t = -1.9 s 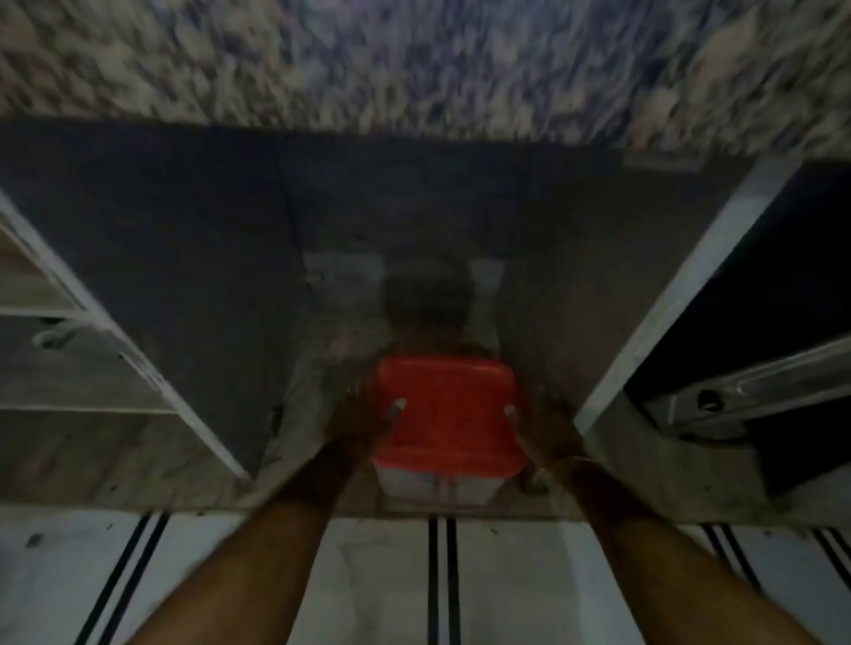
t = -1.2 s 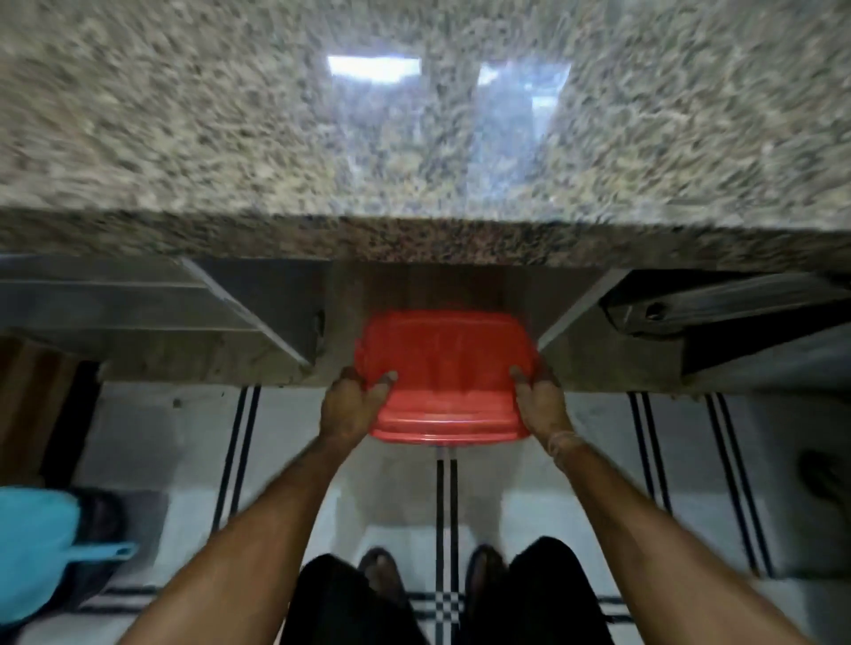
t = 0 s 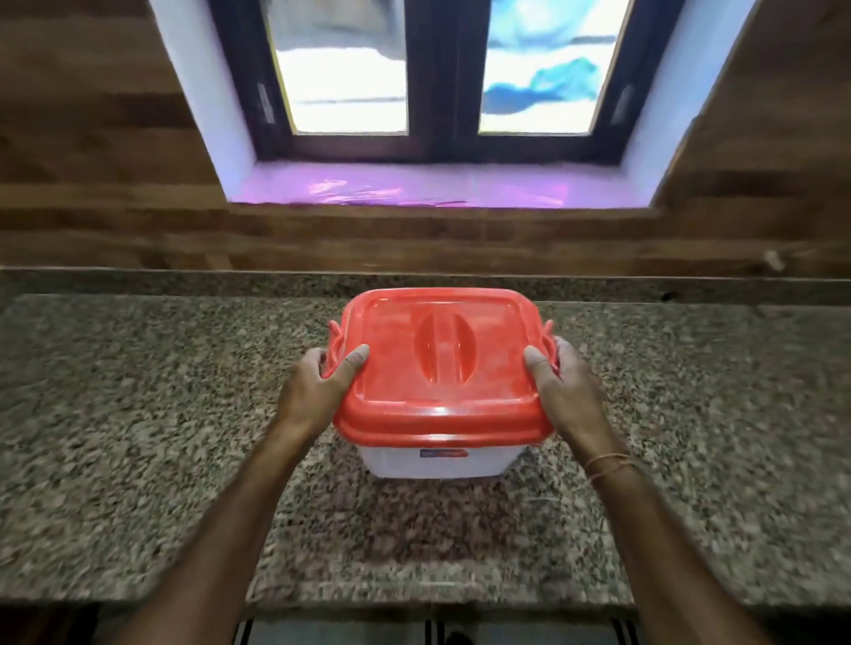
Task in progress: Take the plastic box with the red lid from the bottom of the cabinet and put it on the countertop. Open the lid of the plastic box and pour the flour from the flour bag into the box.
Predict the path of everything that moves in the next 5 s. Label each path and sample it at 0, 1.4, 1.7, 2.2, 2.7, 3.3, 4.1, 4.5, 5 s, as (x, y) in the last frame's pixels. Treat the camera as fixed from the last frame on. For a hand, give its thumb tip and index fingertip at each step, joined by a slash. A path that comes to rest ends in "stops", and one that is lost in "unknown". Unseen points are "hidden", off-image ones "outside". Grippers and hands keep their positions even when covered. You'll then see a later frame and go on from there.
translucent plastic box: (441, 432) (434, 390) (434, 390) (434, 390) (434, 390) (434, 390) hidden hidden hidden
red plastic lid: (444, 362) (433, 330) (549, 304) (633, 409) (583, 428) (627, 423) hidden hidden hidden
left hand: (366, 346)/(350, 365) (351, 298)/(324, 285) (468, 257)/(422, 248) (594, 359)/(539, 312) (602, 358)/(542, 313) (516, 349)/(469, 299) outside outside unknown
right hand: (527, 344)/(532, 344) (532, 312)/(541, 314) (624, 308)/(628, 300) (685, 403)/(692, 398) (635, 437)/(659, 426) (589, 324)/(595, 307) outside outside outside

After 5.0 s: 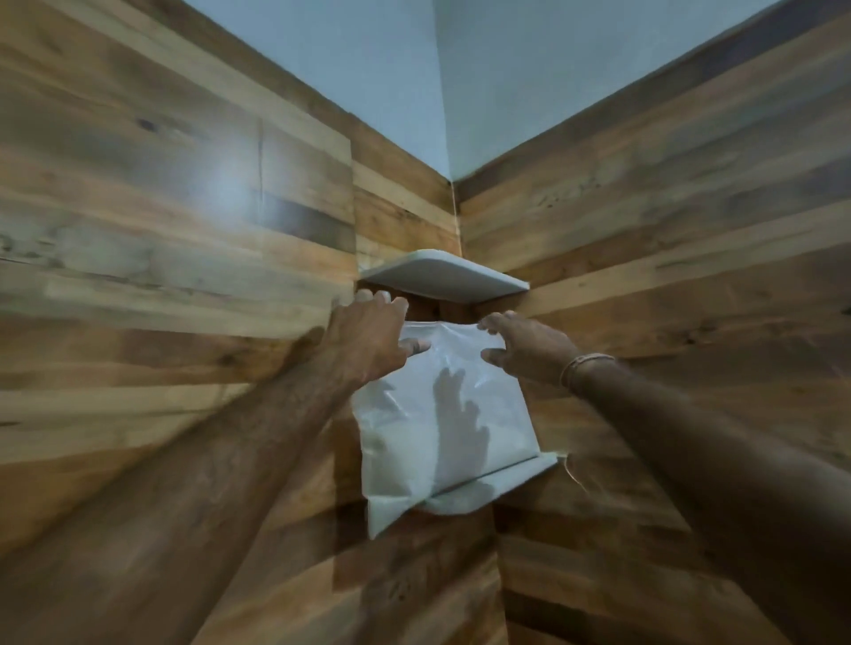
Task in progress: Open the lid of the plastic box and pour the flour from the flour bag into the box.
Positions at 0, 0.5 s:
left hand: (428, 338)/(399, 308) (425, 330)/(392, 330)

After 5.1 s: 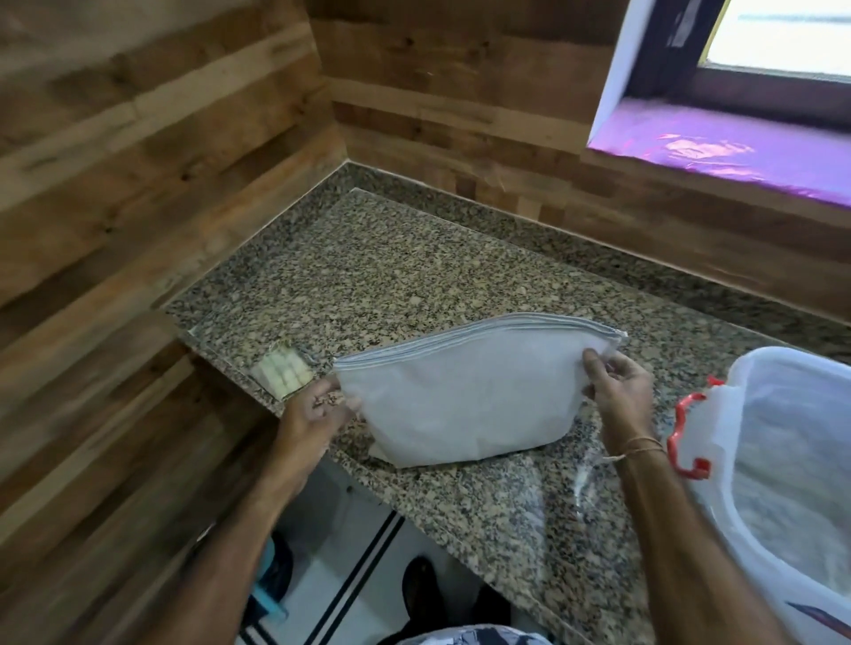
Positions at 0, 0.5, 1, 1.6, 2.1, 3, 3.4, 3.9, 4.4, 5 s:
white zip flour bag: (472, 392) (454, 408) (441, 413) (442, 405) (441, 400) (444, 358) (763, 249) outside outside outside
left hand: (356, 401)/(356, 389) (339, 381)/(340, 388) (326, 391)/(337, 391) (334, 389)/(340, 375) (344, 348)/(375, 393) (386, 340)/(389, 339) (642, 238)/(649, 200) outside/(850, 416) outside/(810, 373) (801, 390)/(771, 380)
right hand: (585, 351)/(581, 355) (580, 380)/(566, 385) (601, 361)/(589, 393) (569, 374)/(556, 360) (526, 350)/(550, 394) (540, 358)/(540, 359) outside outside outside outside

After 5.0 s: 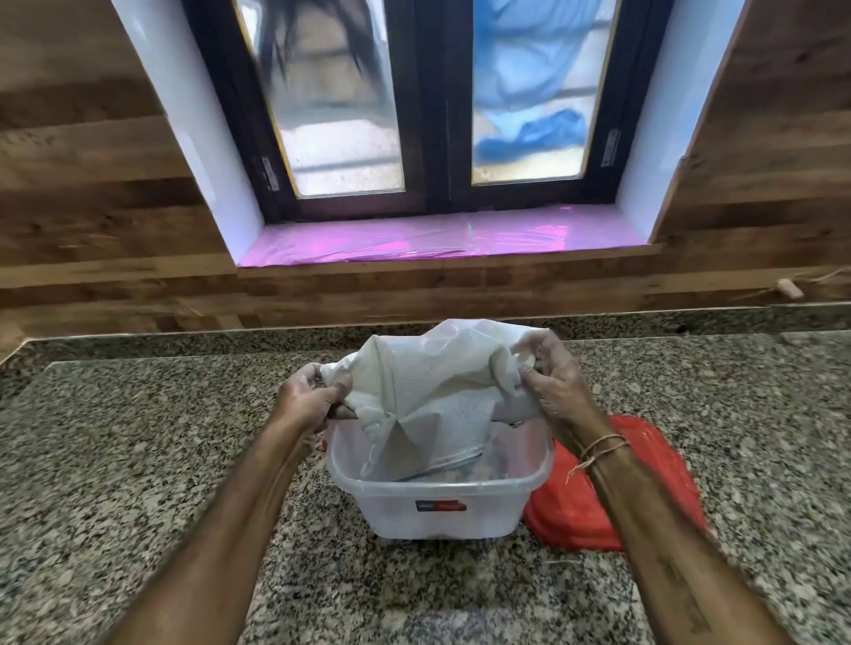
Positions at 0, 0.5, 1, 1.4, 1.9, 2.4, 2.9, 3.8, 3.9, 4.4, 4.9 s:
white zip flour bag: (432, 395) (424, 386) (428, 379) (430, 385) (443, 393) (428, 382) (423, 388) (433, 388) (434, 389) (437, 393) (431, 389)
left hand: (354, 378)/(345, 380) (325, 388)/(315, 385) (341, 376)/(319, 372) (331, 353)/(326, 372) (476, 323)/(459, 316) (413, 307)/(411, 320) (384, 301)/(386, 322) (466, 282)/(466, 291) (465, 287)/(466, 298) (460, 309)/(450, 318) (468, 313)/(451, 318)
right hand: (512, 366)/(515, 346) (497, 347)/(509, 332) (508, 321)/(520, 311) (523, 322)/(537, 325) (510, 310)/(521, 316) (518, 384)/(519, 379) (505, 377)/(524, 387) (512, 363)/(512, 366) (519, 360)/(518, 367) (508, 342)/(514, 364) (495, 336)/(498, 330)

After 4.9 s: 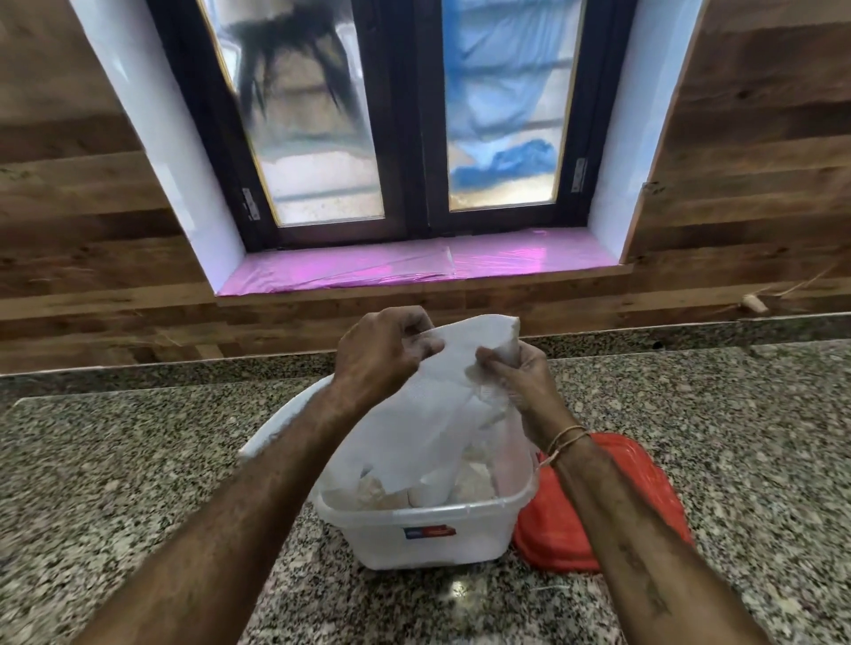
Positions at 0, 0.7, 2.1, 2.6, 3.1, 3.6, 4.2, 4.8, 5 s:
white zip flour bag: (410, 415) (411, 433) (437, 431) (422, 414) (426, 397) (402, 386) (409, 379) (408, 377) (422, 365)
left hand: (443, 338)/(427, 344) (393, 375)/(393, 376) (390, 387)/(381, 310) (369, 401)/(368, 370) (360, 401)/(355, 393) (335, 370)/(322, 366) (305, 370)/(288, 366) (305, 364)/(289, 364) (310, 346)/(305, 351)
right hand: (472, 359)/(475, 353) (462, 355)/(494, 289) (421, 362)/(424, 363) (436, 346)/(434, 349) (427, 313)/(428, 321) (445, 340)/(466, 316) (491, 345)/(495, 356) (496, 385)/(502, 375) (516, 367)/(512, 369)

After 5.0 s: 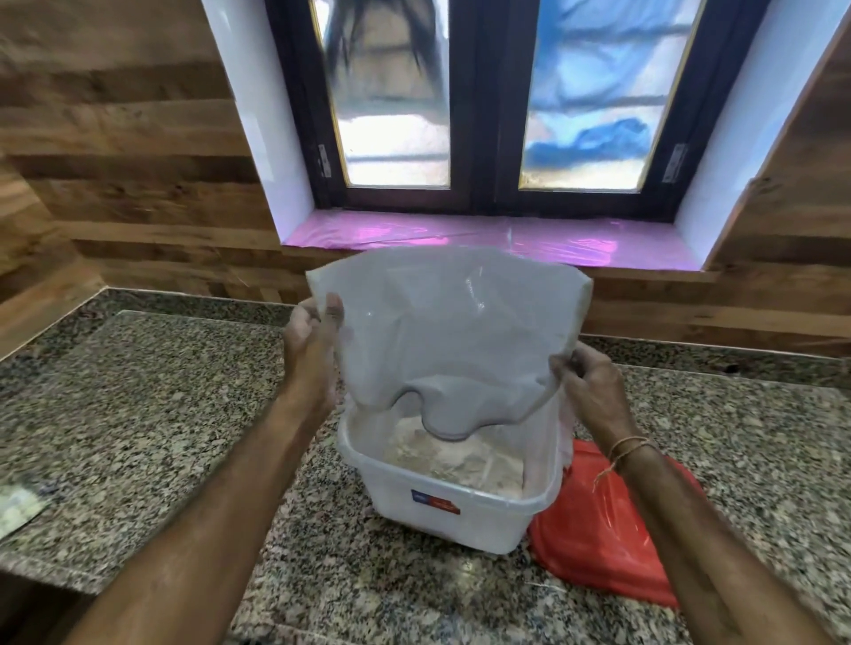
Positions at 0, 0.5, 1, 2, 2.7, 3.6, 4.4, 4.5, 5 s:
white zip flour bag: (452, 339) (442, 346) (448, 345) (449, 347) (465, 334) (225, 422) (220, 439) stops
left hand: (346, 301)/(343, 306) (366, 407)/(354, 396) (371, 400)/(364, 386) (379, 383)/(353, 355) (367, 330)/(370, 329) (143, 462)/(147, 438) (177, 427)/(156, 399) (207, 396)/(187, 365) (461, 379)/(440, 322)
right hand: (552, 360)/(547, 360) (558, 334)/(560, 348) (550, 350)/(555, 348) (545, 355)/(543, 344) (557, 325)/(552, 329) (310, 419)/(313, 409) (290, 411)/(303, 396) (285, 385)/(300, 365) (528, 345)/(549, 321)

